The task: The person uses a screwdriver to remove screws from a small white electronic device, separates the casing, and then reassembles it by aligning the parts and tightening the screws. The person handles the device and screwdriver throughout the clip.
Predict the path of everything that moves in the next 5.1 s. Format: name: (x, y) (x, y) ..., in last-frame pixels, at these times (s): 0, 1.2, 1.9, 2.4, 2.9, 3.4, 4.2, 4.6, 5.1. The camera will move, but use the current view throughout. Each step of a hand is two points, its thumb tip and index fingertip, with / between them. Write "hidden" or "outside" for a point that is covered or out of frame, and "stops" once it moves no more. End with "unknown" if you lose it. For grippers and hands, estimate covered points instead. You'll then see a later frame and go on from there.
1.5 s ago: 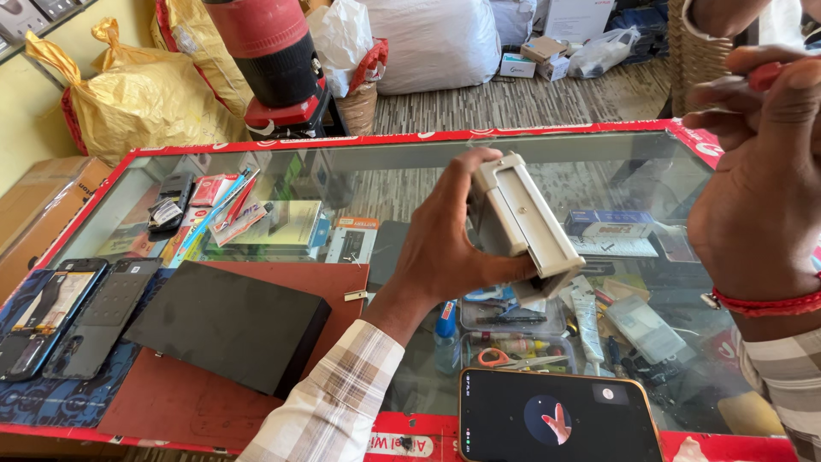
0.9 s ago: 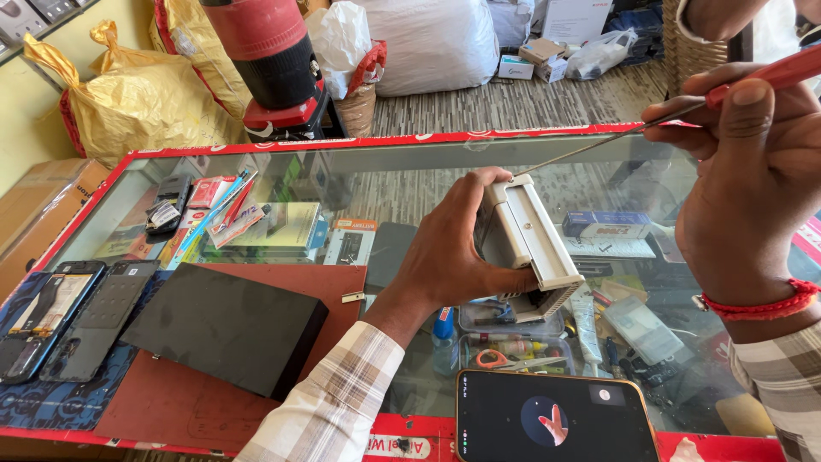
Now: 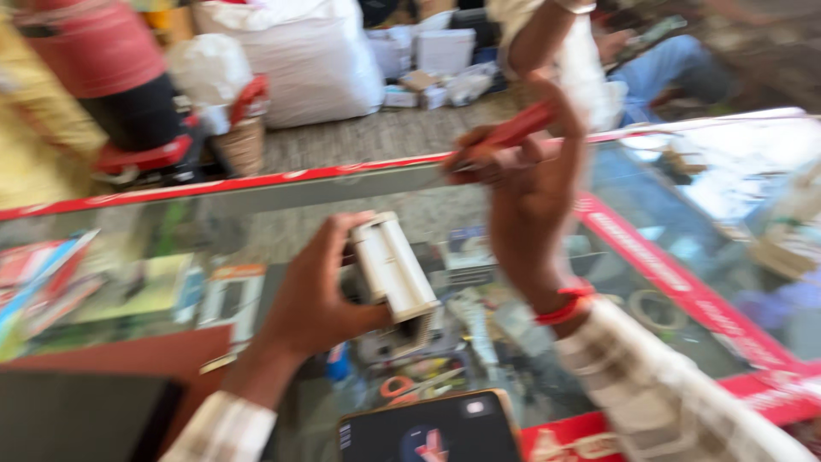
small white electronic device: (393, 276) (348, 278) (363, 281) (400, 282) (407, 283) (407, 283) (401, 282) (406, 283) (411, 282)
red-handled screwdriver: (477, 151) (444, 164) (456, 163) (495, 152) (496, 158) (491, 159) (361, 124) (378, 108) (378, 104)
left hand: (399, 308)/(370, 219) (341, 305)/(319, 224) (366, 304)/(336, 220) (406, 311)/(368, 222) (418, 314)/(376, 221) (418, 313)/(377, 223) (409, 306)/(373, 224) (412, 312)/(377, 226) (420, 316)/(379, 225)
right hand: (486, 145)/(544, 89) (457, 156)/(499, 104) (471, 153)/(518, 97) (517, 152)/(563, 102) (516, 154)/(574, 97) (508, 155)/(576, 83) (368, 82)/(335, 23) (363, 76)/outside (363, 49)/outside

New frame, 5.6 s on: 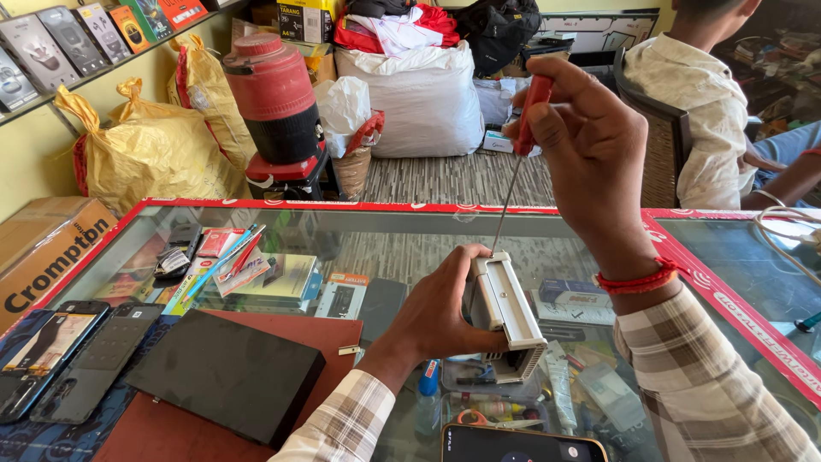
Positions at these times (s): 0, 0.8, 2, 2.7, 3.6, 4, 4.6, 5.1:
red-handled screwdriver: (520, 157) (522, 158) (535, 150) (532, 159) (521, 165) (491, 167) (526, 156) (510, 168)
left hand: (515, 343)/(488, 254) (513, 343)/(488, 254) (518, 346)/(490, 255) (533, 376)/(490, 246) (535, 362)/(492, 246) stops
right hand: (531, 108)/(532, 66) (522, 111)/(540, 77) (529, 105)/(572, 73) (577, 58)/(547, 100) (530, 42)/(543, 98) (470, 46)/(488, 100) (527, 63)/(533, 118) (506, 53)/(532, 105)

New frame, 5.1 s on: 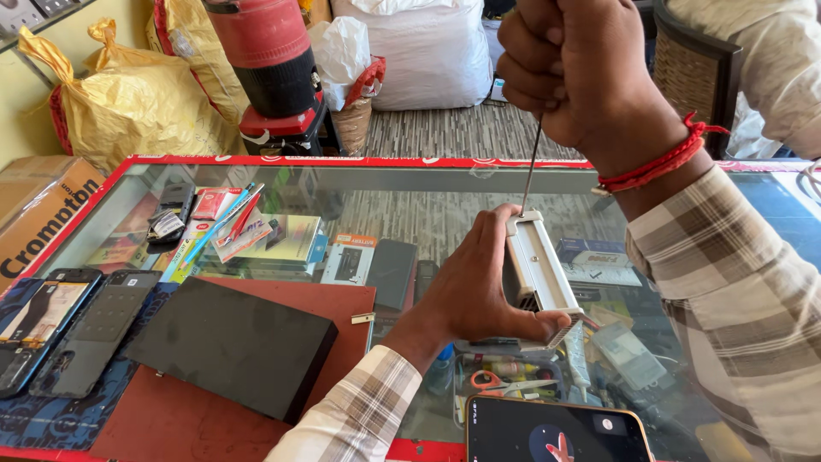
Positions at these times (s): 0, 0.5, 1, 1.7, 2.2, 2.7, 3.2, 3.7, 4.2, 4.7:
red-handled screwdriver: (540, 118) (543, 116) (564, 119) (552, 127) (550, 94) (552, 114) (538, 120) (546, 108) (542, 117) (551, 102)
right hand: outside/(571, 40) outside/(556, 37) outside/(619, 35) outside/(590, 23) outside/(567, 48) outside/(598, 39) outside/(559, 34) outside/(543, 75) outside/(567, 27) outside/(573, 56)

